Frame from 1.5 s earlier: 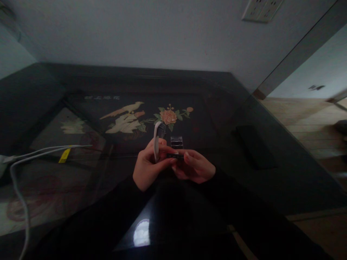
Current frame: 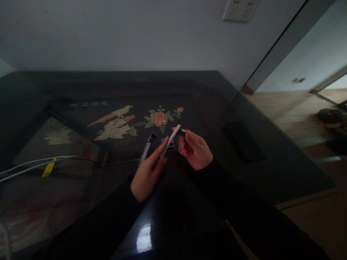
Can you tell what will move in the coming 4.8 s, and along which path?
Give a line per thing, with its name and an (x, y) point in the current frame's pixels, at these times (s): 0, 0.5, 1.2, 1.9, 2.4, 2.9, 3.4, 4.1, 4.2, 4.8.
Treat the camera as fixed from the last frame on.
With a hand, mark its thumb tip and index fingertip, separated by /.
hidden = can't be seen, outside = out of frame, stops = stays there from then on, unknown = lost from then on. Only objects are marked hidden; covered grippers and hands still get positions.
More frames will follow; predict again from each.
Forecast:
right hand: (186, 132)/(179, 137) (184, 132)/(177, 136) (185, 134)/(175, 134) (185, 134)/(176, 130) (186, 133)/(176, 134) (186, 133)/(176, 132) (185, 134)/(176, 132) (185, 134)/(176, 131) (185, 134)/(176, 130) (186, 133)/(175, 134)

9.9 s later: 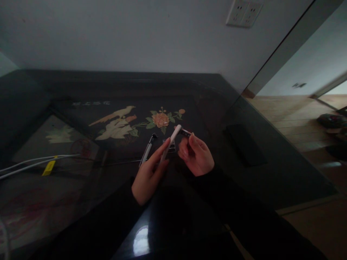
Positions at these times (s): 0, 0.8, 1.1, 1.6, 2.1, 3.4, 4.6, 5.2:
right hand: (190, 133)/(180, 134) (188, 135)/(176, 132) (190, 134)/(180, 134) (188, 134)/(178, 130) (191, 134)/(179, 134) (192, 133)/(184, 142) (189, 134)/(182, 141) (187, 135)/(177, 134)

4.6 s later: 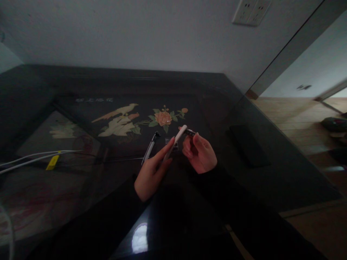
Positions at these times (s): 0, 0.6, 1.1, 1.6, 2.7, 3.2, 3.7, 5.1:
white toothbrush: hidden (174, 155) (170, 152) (170, 152) (170, 151) (173, 154) (167, 149) (174, 154)
right hand: (194, 133)/(186, 140) (192, 134)/(181, 133) stops

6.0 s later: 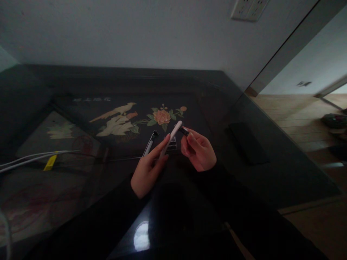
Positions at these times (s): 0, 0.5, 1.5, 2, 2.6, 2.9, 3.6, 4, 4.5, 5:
white toothbrush: (167, 149) (169, 151) (166, 149) (171, 152) (165, 148) (172, 154) (166, 148) stops

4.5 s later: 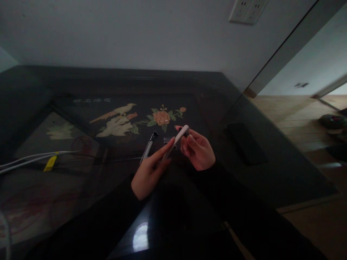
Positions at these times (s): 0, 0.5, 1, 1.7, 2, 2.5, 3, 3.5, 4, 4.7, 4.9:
white toothbrush: (169, 151) (167, 150) (171, 153) (167, 150) (172, 154) (166, 149) (173, 154) (152, 141) (136, 139) (135, 144) (133, 147)
black razor cartridge: (184, 132) (184, 132) (184, 132) (183, 132) (184, 132) (184, 132) (184, 132) (187, 129) (180, 133) (171, 143) (168, 147)
left hand: (170, 160)/(174, 139) (169, 157)/(170, 137) (171, 162)/(175, 142) (169, 158)/(169, 138) (172, 164)/(175, 143) (169, 158)/(170, 138) (171, 163)/(176, 143) (158, 144)/(157, 141) (139, 138)/(139, 135) (145, 138)/(149, 133) (162, 148)/(163, 149)
right hand: (186, 135)/(177, 131) (187, 134)/(179, 131) (186, 134)/(177, 131) (187, 134)/(178, 131) (187, 133)/(177, 131) (187, 135)/(178, 131) (186, 134)/(177, 131) (190, 131)/(181, 126) (180, 134)/(176, 131) (166, 152)/(168, 136) (164, 156)/(163, 141)

